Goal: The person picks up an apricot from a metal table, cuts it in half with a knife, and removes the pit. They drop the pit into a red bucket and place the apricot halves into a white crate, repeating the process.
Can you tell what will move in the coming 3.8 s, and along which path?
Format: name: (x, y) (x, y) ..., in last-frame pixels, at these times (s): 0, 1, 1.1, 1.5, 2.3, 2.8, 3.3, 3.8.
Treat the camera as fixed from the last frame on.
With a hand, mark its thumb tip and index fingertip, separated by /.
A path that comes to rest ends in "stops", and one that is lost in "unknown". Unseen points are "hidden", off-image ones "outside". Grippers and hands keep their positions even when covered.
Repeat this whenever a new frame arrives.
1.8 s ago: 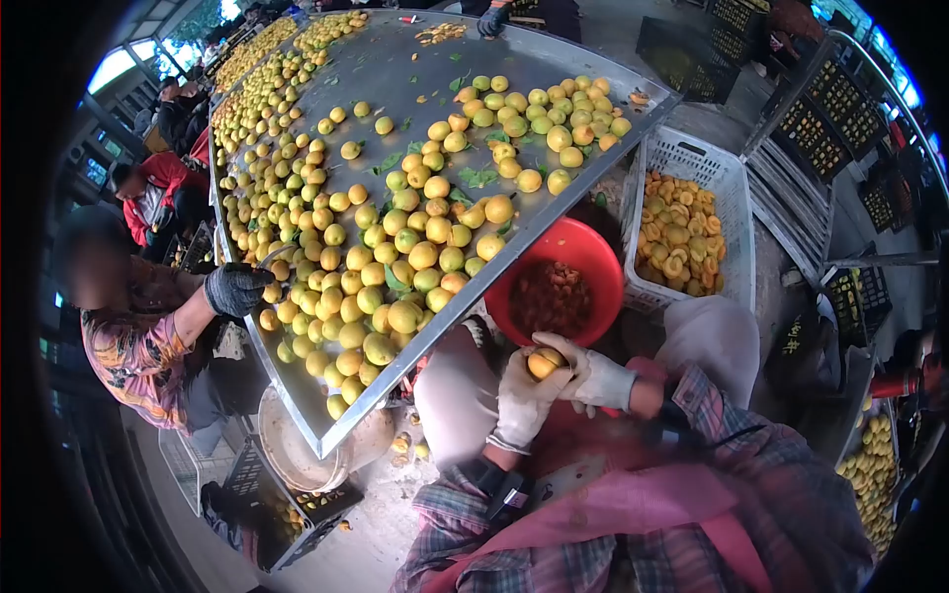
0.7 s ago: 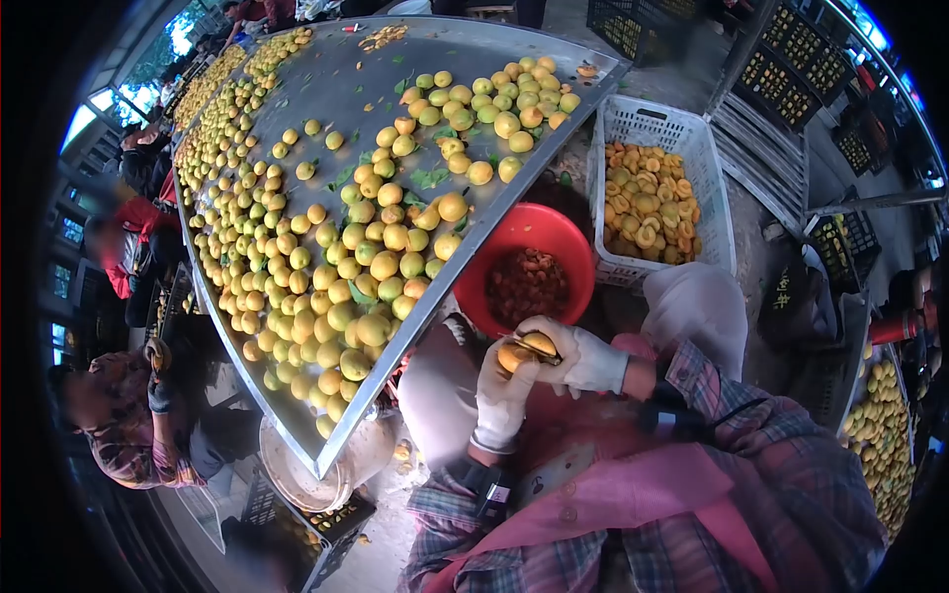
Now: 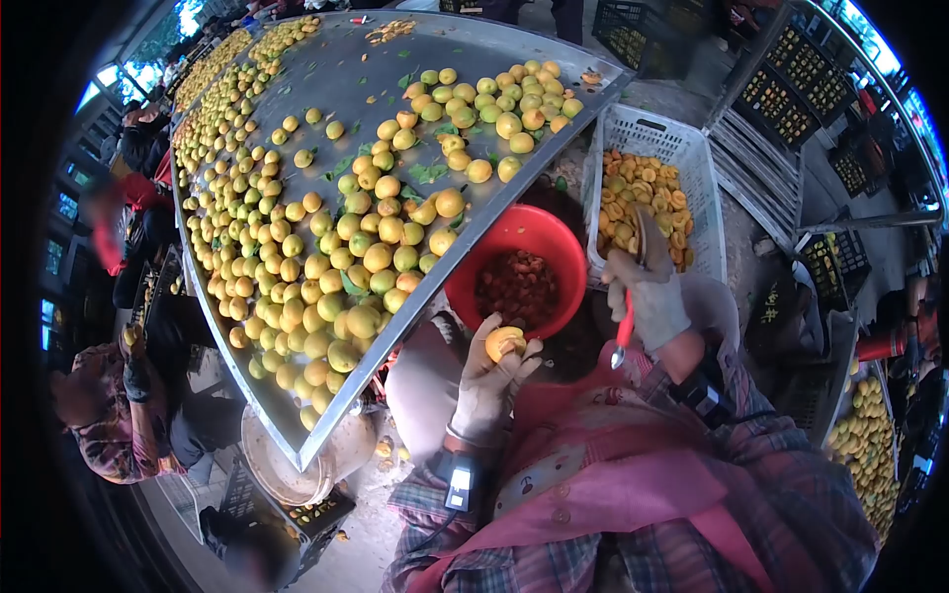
curved knife with red handle: (629, 304) (544, 282) (540, 295) (535, 301) (504, 272) (521, 254) (476, 328) (490, 286)
orange-yellow apricot: (504, 344) (493, 351) (491, 351) (488, 346) (495, 352) (513, 364) (527, 374) (542, 385)
left hand: (514, 356)/(500, 321) (521, 351)/(508, 339) (518, 349)/(507, 337) (514, 344)/(503, 336) (521, 348)/(511, 340) (538, 372)/(531, 348) (543, 379)/(535, 354) (548, 409)/(557, 395)
right hand: (616, 258)/(636, 220) (494, 294)/(481, 299) (489, 306)/(477, 305) (480, 334)/(475, 313) (461, 308)/(456, 304) (496, 266)/(478, 292) (453, 355)/(453, 357) (470, 303)/(464, 332)

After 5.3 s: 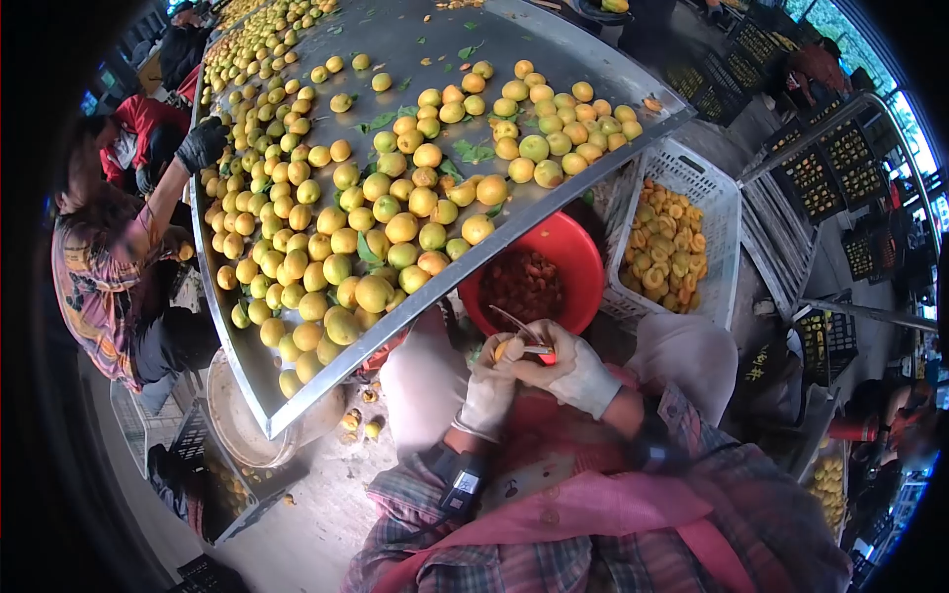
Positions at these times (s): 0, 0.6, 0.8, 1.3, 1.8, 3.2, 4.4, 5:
curved knife with red handle: (540, 344) (576, 320) (585, 305) (571, 325) (710, 301) (237, 355) (251, 343) (250, 337)
orange-yellow apricot: (504, 351) (518, 360) (517, 358) (538, 339) hidden hidden hidden hidden
small apricot pit: hidden (550, 330) (568, 278) hidden hidden hidden hidden hidden
handful of yellow-green apricots: hidden hidden hidden hidden hidden hidden (446, 196) (443, 222)
left hand: (514, 338)/(521, 338) (501, 335)/(522, 344) (497, 334)/(523, 343) (517, 342)/(536, 331) (531, 339)/(553, 339) (262, 368)/(263, 366) (266, 359)/(264, 367) (267, 358)/(264, 370)
right hand: (514, 363)/(528, 342) (552, 327)/(539, 318) (566, 305)/(567, 285) (544, 343)/(537, 341) (714, 270)/(707, 271) (511, 282)/(505, 266) (429, 217)/(443, 198) (443, 240)/(446, 214)

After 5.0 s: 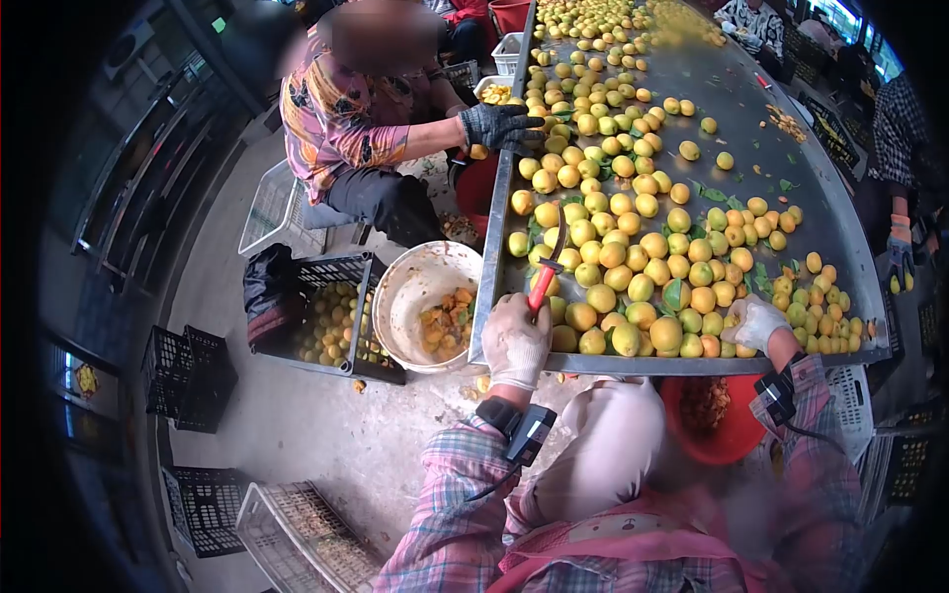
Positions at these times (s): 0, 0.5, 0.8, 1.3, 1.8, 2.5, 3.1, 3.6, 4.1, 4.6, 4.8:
curved knife with red handle: (544, 277) (535, 280) (511, 289) (377, 448) (437, 416) (506, 293) (514, 300) (490, 307) (496, 306) (505, 309) (504, 311)
handful of yellow-green apricots: (733, 322) (736, 319) (693, 342) (513, 439) hidden hidden hidden hidden hidden hidden hidden
handful of yellow-green apricots: hidden hidden hidden hidden hidden (800, 318) (774, 292) (811, 314) (821, 363) (819, 364) (813, 354)
left hand: (545, 306)/(531, 312) (543, 303)/(536, 304) (527, 308)/(524, 303) (397, 448)/(402, 450) (625, 383)/(608, 377) (529, 310)/(517, 297) (529, 313)/(509, 299) (511, 319)/(493, 304) (525, 313)/(506, 301) (529, 312)/(506, 298) (523, 318)/(505, 305)
right hand: (727, 336)/(735, 316) (729, 327)/(741, 309) (721, 338)/(694, 327) (523, 426)/(507, 428) (560, 405)/(543, 381) (800, 321)/(806, 305) (772, 295)/(780, 292) (820, 293)/(810, 286) (841, 342)/(827, 334) (814, 340)/(812, 330) (803, 325)/(803, 305)

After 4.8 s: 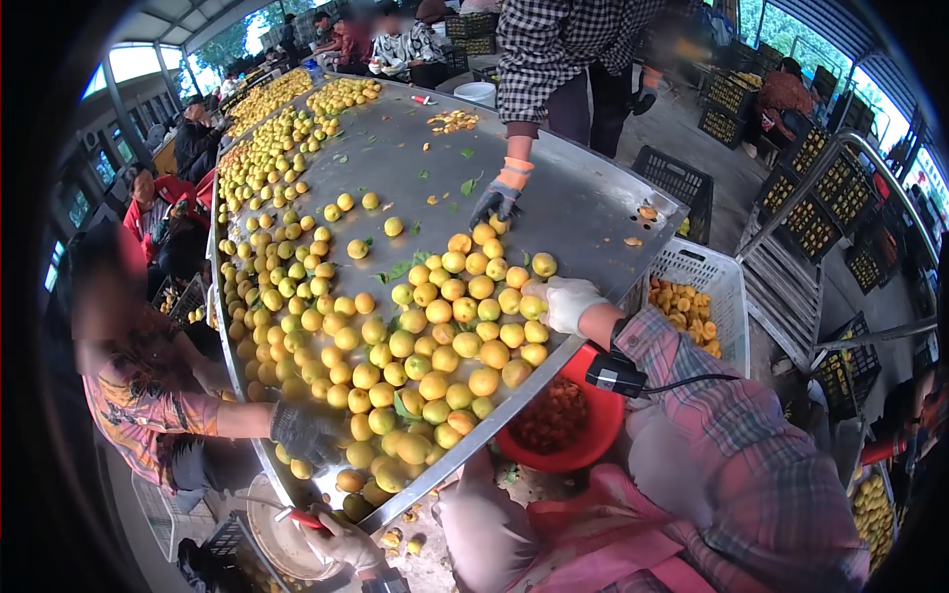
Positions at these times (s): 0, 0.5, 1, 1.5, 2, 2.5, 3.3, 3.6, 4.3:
curved knife with red handle: (304, 519) (309, 507) (307, 513) (306, 513) (310, 518) (352, 540) (353, 510) (352, 492) (390, 530)
handful of yellow-green apricots: (576, 325) (549, 315) (528, 307) (529, 313) (505, 346) (400, 501) (400, 518) (400, 522) outside
left hand: (317, 515)/(303, 513) (319, 505)/(319, 513) (319, 508)/(315, 508) (320, 510)/(308, 505) (329, 510)/(322, 498) (363, 539)/(371, 486) (370, 514)/(377, 476) (417, 520)/(391, 497) outside
right hand: (544, 312)/(532, 294) (543, 316)/(523, 293) (539, 315)/(531, 315) (523, 331)/(529, 305) (504, 325)/(480, 335) (417, 519)/(394, 471) (405, 514)/(388, 493) (407, 516)/(395, 504) (437, 519)/(425, 520)

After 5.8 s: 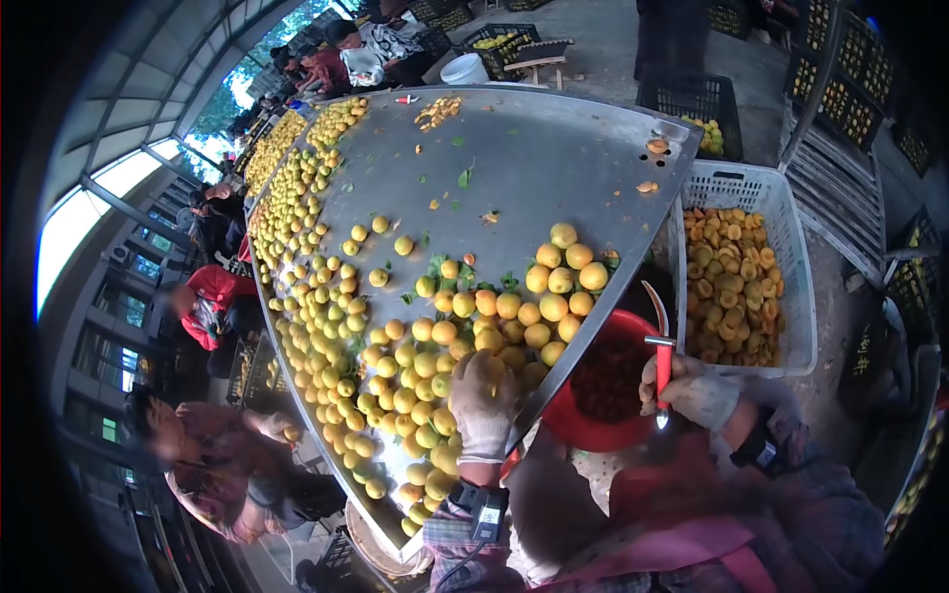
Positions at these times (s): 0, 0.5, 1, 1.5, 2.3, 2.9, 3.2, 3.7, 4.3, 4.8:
curved knife with red handle: (663, 356) (650, 359) (653, 359) (658, 356) (626, 453) (633, 505) (617, 518) (610, 516) (608, 517) (513, 557)
ripe orange apricot: hidden hidden hidden hidden (556, 495) (570, 523) (577, 530) (579, 525) (574, 533) (485, 570)
left hand: (506, 375)/(489, 354) (493, 378)/(485, 362) (489, 328)/(482, 290) (488, 311)/(477, 295) (524, 505)/(543, 475) (570, 542)/(565, 503) (582, 550)/(578, 511) (588, 542)/(581, 511) (590, 549)/(574, 514) (501, 584)/(475, 553)
right hand: (665, 401)/(649, 380) (653, 399)/(640, 385) (658, 395)/(643, 386) (659, 394)/(647, 388) (618, 467)/(614, 458) (634, 518)/(640, 503) (619, 528)/(625, 516) (618, 529)/(617, 508) (619, 526)/(619, 511) (532, 560)/(523, 550)

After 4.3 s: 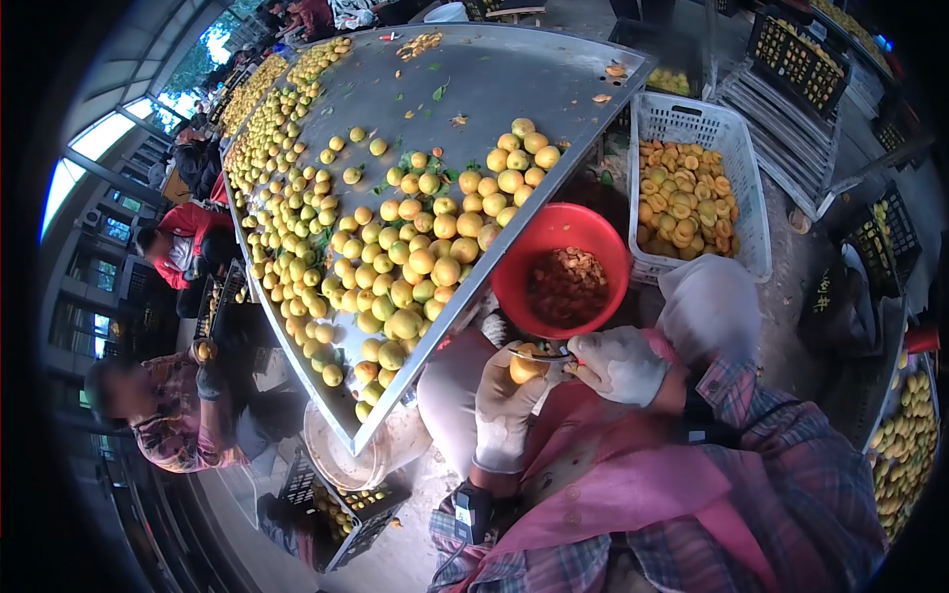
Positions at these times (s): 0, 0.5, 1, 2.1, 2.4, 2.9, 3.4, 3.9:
curved knife with red handle: (564, 359) (465, 401) (334, 525) (345, 502) (341, 512) (336, 490) (344, 500) (348, 477)
ripe orange apricot: (528, 365) (434, 414) (324, 544) (319, 519) (323, 530) (335, 532) (350, 513) (351, 505)
left hand: (545, 380)/(527, 348) (451, 428)/(425, 396) (332, 548)/(315, 538) (318, 527)/(315, 511) (320, 542)/(320, 523) (326, 547)/(332, 522) (341, 524)/(357, 503) (367, 521)/(363, 505)
right hand: (577, 373)/(575, 351) (486, 406)/(475, 388) (340, 516)/(337, 504) (354, 497)/(349, 486) (345, 504)/(339, 495) (337, 511)/(341, 488) (347, 521)/(357, 503) (348, 501)/(353, 493)

